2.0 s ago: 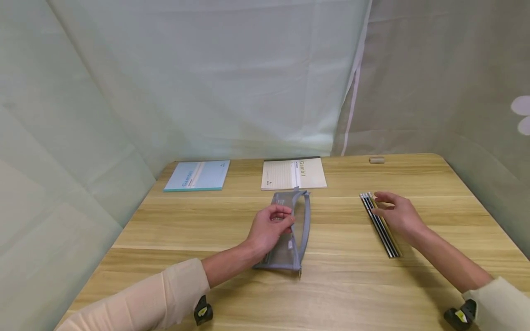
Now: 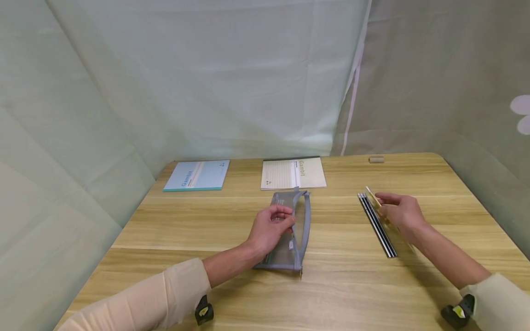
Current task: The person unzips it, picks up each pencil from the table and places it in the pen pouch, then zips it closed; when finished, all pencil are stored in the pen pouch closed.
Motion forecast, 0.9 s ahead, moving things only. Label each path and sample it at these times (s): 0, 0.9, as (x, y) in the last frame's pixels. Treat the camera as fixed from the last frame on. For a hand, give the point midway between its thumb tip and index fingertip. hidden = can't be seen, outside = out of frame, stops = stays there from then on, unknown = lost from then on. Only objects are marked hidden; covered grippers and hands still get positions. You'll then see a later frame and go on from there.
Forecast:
yellow pencil: (388, 216) (345, 199)
right hand: (370, 202) (331, 190)

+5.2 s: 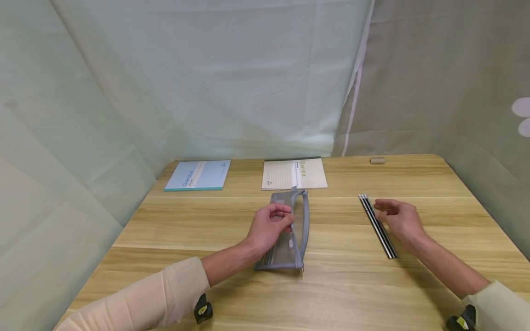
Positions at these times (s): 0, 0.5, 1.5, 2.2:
dark blue pencil: (381, 225) (385, 226) (386, 212) (339, 203)
right hand: (368, 210) (369, 213) (367, 195) (329, 188)

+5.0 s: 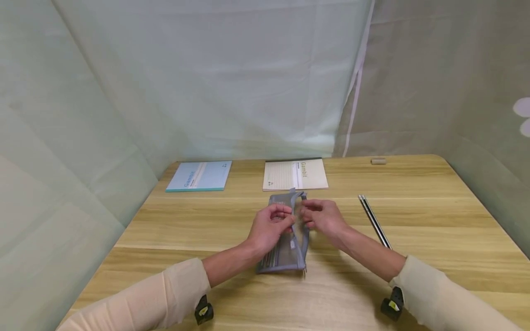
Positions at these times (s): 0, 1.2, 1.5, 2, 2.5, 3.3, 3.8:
black and silver pencil: (378, 226) (378, 226) (378, 226) (381, 227) (386, 228) (376, 213) (348, 205)
right hand: (293, 208) (356, 198) (361, 203) (366, 212) (367, 213) (359, 192) (336, 185)

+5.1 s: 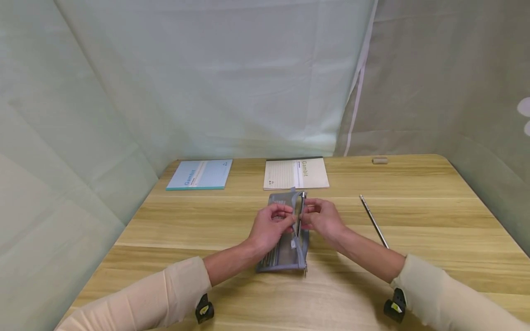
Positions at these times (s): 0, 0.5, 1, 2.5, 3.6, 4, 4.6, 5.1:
black and silver pencil: (376, 226) (376, 226) (376, 226) (376, 226) (381, 225) (381, 219) (361, 210) (328, 210)
right hand: (292, 210) (290, 213) (293, 206) (363, 207) (367, 214) (365, 211) (344, 196) (315, 197)

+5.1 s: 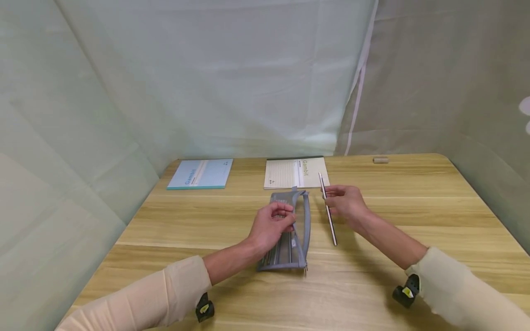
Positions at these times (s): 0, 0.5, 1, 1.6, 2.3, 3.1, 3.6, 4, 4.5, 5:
black and silver pencil: (328, 210) (307, 211) (301, 219) (300, 227) hidden hidden hidden hidden hidden hidden
left hand: (286, 214) (285, 214) (285, 213) (286, 216) (285, 214) (283, 213) (282, 213) (283, 213) (285, 224) (292, 251)
right hand: (316, 196) (298, 198) (293, 208) (291, 214) (291, 213) (291, 258) (292, 267) (291, 267) (292, 264) (292, 257)

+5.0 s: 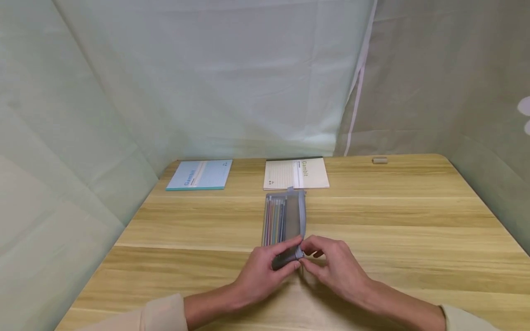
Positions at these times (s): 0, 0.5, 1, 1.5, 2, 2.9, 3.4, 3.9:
gray mesh pen pouch: (284, 229) (284, 229) (286, 229) (287, 229) (287, 228) (285, 222) (285, 221) (298, 225)
left hand: (293, 252) (293, 253) (293, 253) (293, 256) (290, 255) (284, 246) (284, 244) (281, 249)
right hand: (292, 258) (291, 258) (292, 256) (292, 255) (290, 253) (288, 244) (290, 242) (309, 236)

